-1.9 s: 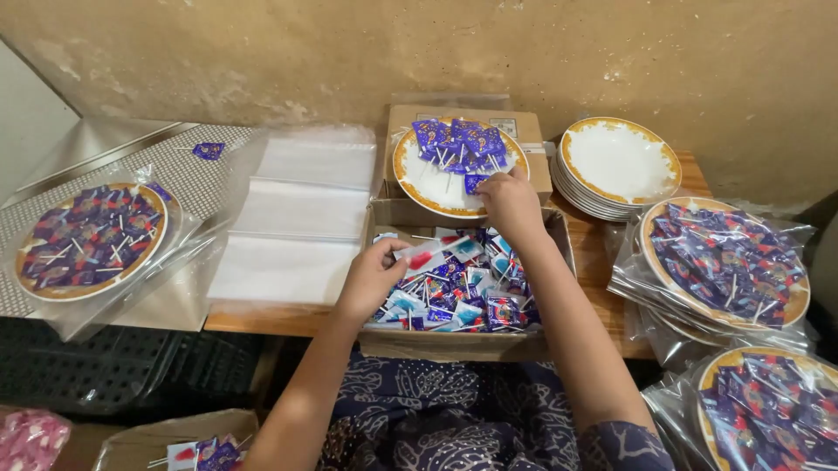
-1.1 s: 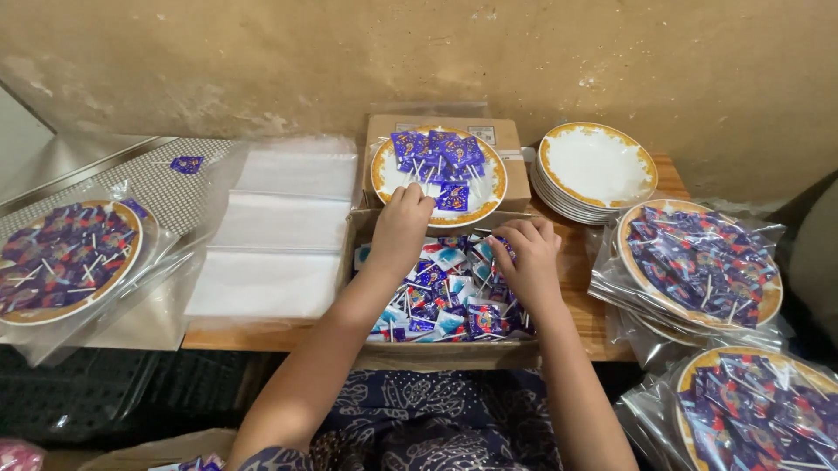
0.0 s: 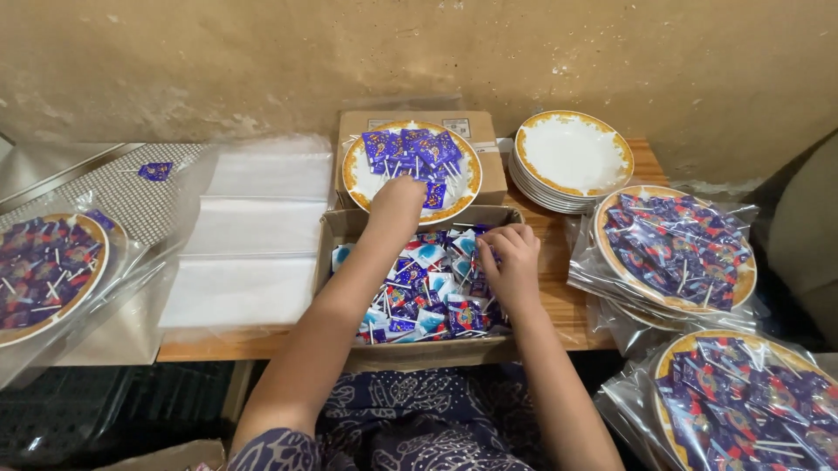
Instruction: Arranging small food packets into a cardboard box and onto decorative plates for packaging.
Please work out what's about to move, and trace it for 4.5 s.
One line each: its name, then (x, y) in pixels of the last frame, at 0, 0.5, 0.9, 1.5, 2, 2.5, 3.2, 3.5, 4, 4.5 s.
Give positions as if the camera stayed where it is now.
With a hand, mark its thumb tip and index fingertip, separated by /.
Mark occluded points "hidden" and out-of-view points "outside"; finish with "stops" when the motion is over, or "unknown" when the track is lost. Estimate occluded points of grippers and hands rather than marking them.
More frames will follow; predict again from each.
purple lollipop packet: hidden hidden hidden (426, 256) (412, 250) (478, 205) (444, 190) stops
purple lollipop packet: hidden hidden hidden (394, 237) (386, 254) (355, 237) (356, 234) (373, 218) (393, 197) (391, 193)
left hand: (415, 202)/(414, 203) (379, 270)/(383, 267) (407, 244)/(413, 242) (395, 249)/(388, 242) (395, 265)/(389, 249) (360, 240)/(352, 231) (358, 238)/(350, 234) (363, 227)/(363, 224) (379, 208)/(384, 203) (398, 203)/(393, 207)
right hand: (479, 241)/(479, 245) (470, 245)/(470, 246) (439, 260)/(432, 245) (429, 265)/(426, 247) (425, 272)/(412, 240) (487, 213)/(476, 202) (449, 203)/(448, 198) (440, 208)/(445, 201) stops

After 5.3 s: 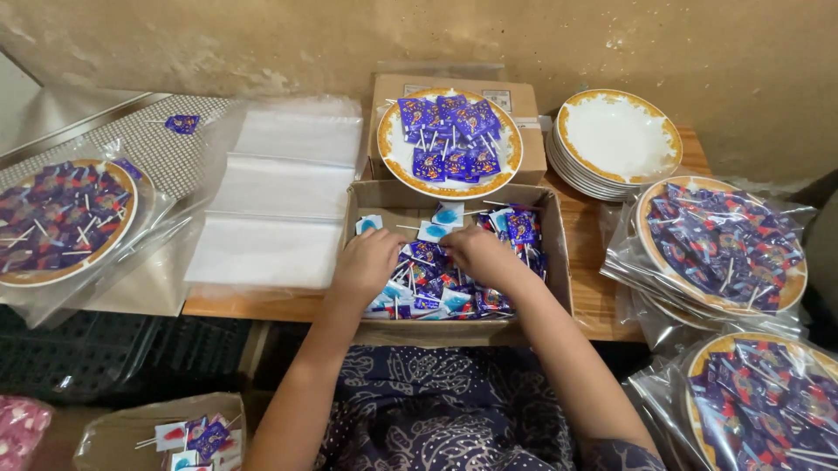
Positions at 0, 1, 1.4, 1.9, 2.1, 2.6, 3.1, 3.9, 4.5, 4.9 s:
purple lollipop packet: hidden (398, 252) (389, 233) (392, 236) (390, 242) (395, 192) (401, 155) (415, 161) stops
left hand: (397, 247)/(403, 246) (385, 258)/(388, 254) (382, 230)/(387, 212) (386, 233)/(381, 213) (375, 241)/(393, 231) (388, 200)/(390, 196) (399, 168)/(401, 168) (421, 172)/(421, 170) (418, 175)/(422, 168) (397, 218)/(401, 200)
right hand: (451, 252)/(445, 248) (423, 255)/(414, 253) (433, 241)/(429, 232) (442, 268)/(426, 259) (424, 294)/(429, 277) (430, 301)/(432, 280) (432, 300)/(431, 278) (431, 306)/(430, 279) (433, 290)/(431, 277) (433, 283)/(434, 264)

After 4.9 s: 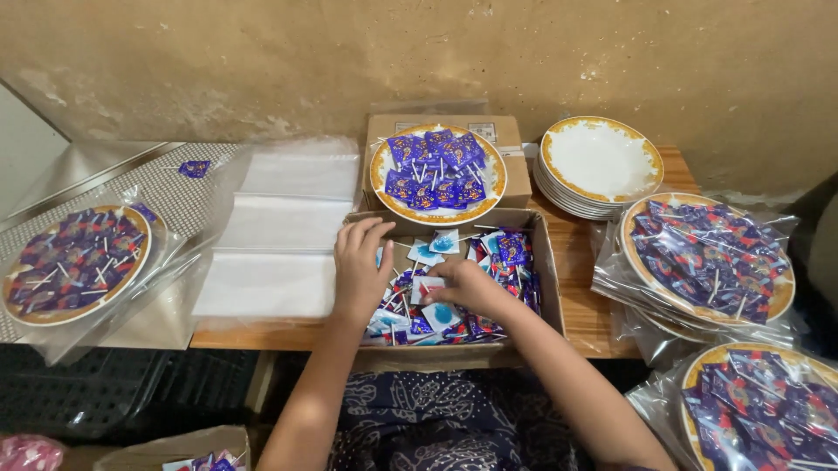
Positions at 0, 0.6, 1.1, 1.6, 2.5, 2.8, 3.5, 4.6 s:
purple lollipop packet: (427, 289) (523, 180) (480, 207) (453, 194) stops
left hand: (388, 243)/(392, 226) (400, 277)/(405, 266) (406, 282)/(410, 270) (407, 286)/(410, 276) (412, 291)/(412, 280) (412, 301)/(414, 289) (387, 269)/(394, 264) (428, 256)/(427, 265)
right hand: (427, 304)/(427, 286) (525, 173)/(517, 174) (496, 214)/(492, 211) (471, 198)/(467, 196) (448, 209)/(458, 192) (470, 225)/(474, 216) (442, 272)/(441, 269) (428, 262)/(424, 249)

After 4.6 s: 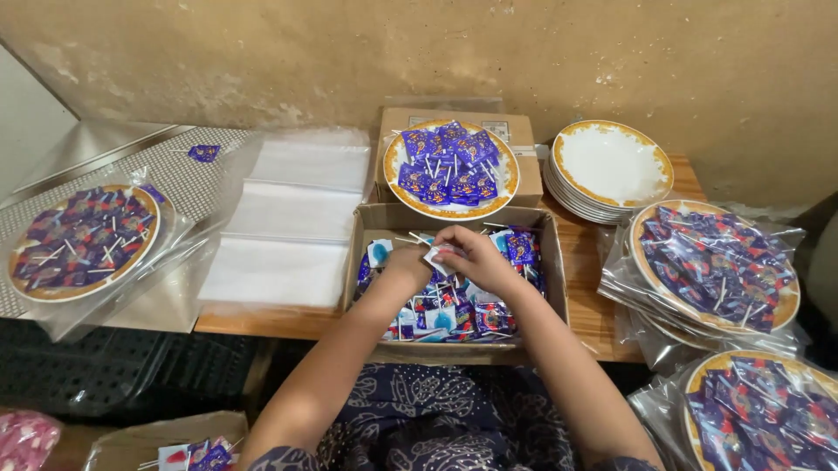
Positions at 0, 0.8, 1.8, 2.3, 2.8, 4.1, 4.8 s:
purple lollipop packet: (441, 258) (537, 196) (474, 184) stops
purple lollipop packet: hidden (421, 247) (402, 207) (412, 209) (423, 205) (426, 186) (428, 187)
left hand: (436, 253)/(433, 262) (437, 245)/(437, 244) (397, 216)/(385, 195) (392, 217)/(407, 205) (404, 218)/(410, 209) (440, 211)/(436, 199) (407, 256)/(416, 247)
right hand: (438, 258)/(435, 246) (537, 196)/(533, 188) (478, 200)/(484, 188) (476, 199)/(483, 185) (476, 200)/(483, 184) (466, 208)/(475, 188) (483, 219)/(482, 216)

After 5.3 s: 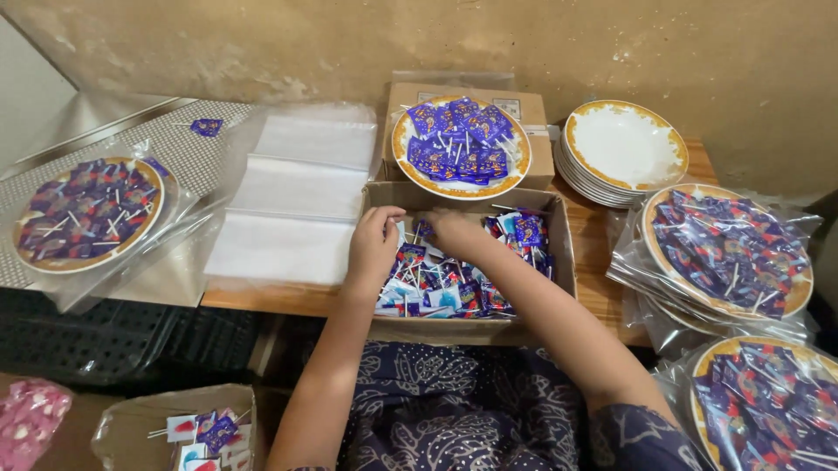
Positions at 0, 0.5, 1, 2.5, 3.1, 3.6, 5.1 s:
purple lollipop packet: hidden (431, 238) (501, 175) (479, 166) (478, 162) (486, 160) (486, 160)
left hand: (390, 221)/(403, 214) (397, 223)/(408, 217) (401, 226)/(411, 220) (404, 228)/(414, 225) (406, 229)/(415, 227) (411, 237)/(419, 235) (418, 234)/(414, 218)
right hand: (424, 240)/(425, 223) (435, 247)/(432, 238) (507, 181)/(509, 177) (492, 169)/(493, 167) (478, 173)/(479, 165) (534, 210)/(534, 206) (453, 213)/(452, 212)

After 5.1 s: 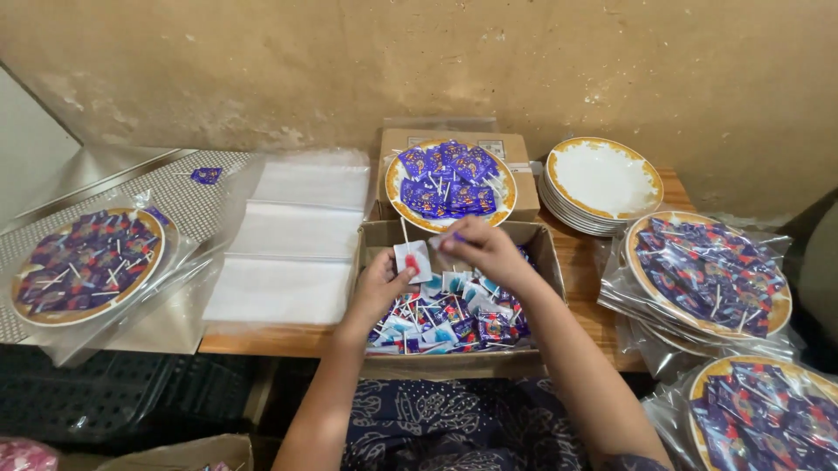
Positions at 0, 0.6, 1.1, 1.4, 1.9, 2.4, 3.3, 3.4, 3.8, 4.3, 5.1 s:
purple lollipop packet: (449, 242) (474, 209) (469, 205) stops
purple lollipop packet: (412, 262) (387, 245) (408, 217) (407, 214) (417, 211) (419, 200) stops
left hand: (411, 271)/(406, 256) (379, 248)/(383, 237) (409, 224)/(413, 217) (404, 221)/(407, 214) (413, 218)/(419, 212) (409, 202)/(415, 197) (414, 215)/(409, 194) (413, 215)/(409, 196) (411, 217)/(411, 201) (419, 268)/(430, 257) (437, 338)/(440, 304)
right hand: (443, 250)/(443, 249) (476, 209)/(474, 204) (473, 207)/(470, 205) (474, 212)/(473, 210) (473, 209)/(473, 209) (470, 210)/(467, 210) (453, 214)/(456, 212) (449, 217)/(455, 212) (447, 222)/(454, 211) (511, 237)/(512, 230) (481, 332)/(474, 290)

